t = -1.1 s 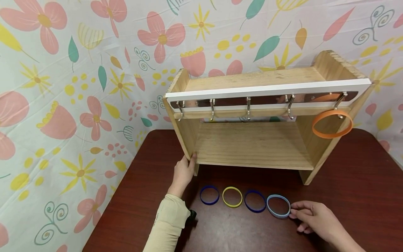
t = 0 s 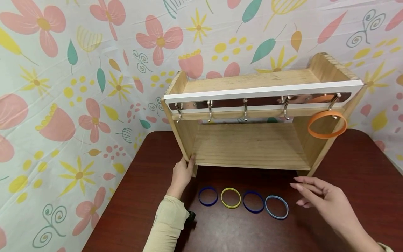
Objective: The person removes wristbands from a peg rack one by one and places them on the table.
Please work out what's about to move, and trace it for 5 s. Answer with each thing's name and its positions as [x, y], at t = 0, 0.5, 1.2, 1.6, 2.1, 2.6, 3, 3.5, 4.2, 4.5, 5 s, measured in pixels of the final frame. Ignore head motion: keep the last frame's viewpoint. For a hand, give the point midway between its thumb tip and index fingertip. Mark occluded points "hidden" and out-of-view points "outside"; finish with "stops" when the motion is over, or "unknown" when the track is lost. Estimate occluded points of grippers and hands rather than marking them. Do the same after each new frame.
orange wristband: [327, 125] [327, 125] [327, 125] [327, 125] [327, 126] [326, 127] [328, 128] [331, 130] [331, 135] [328, 138] [324, 142]
right hand: [303, 183] [308, 169] [320, 149] [326, 141] [332, 140] [332, 142] [334, 142] [341, 141] [343, 147] [341, 150] [337, 153]

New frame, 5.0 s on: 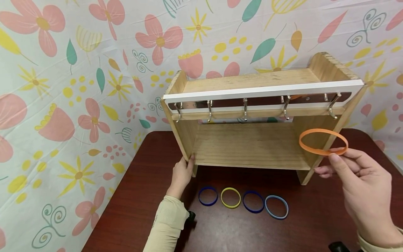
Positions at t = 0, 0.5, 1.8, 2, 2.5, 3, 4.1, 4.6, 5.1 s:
orange wristband: [324, 142] [323, 147] [320, 156] [319, 160] [316, 167] [313, 173] [310, 187] [310, 192] [308, 197]
right hand: [337, 153] [337, 159] [335, 167] [335, 170] [332, 177] [331, 182] [328, 194] [326, 198] [327, 203]

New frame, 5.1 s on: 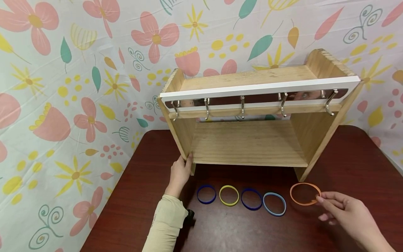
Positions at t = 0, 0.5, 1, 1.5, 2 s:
orange wristband: [305, 194] [302, 200] [300, 205] stops
right hand: [324, 199] [320, 203] [317, 206] [318, 207] [320, 204]

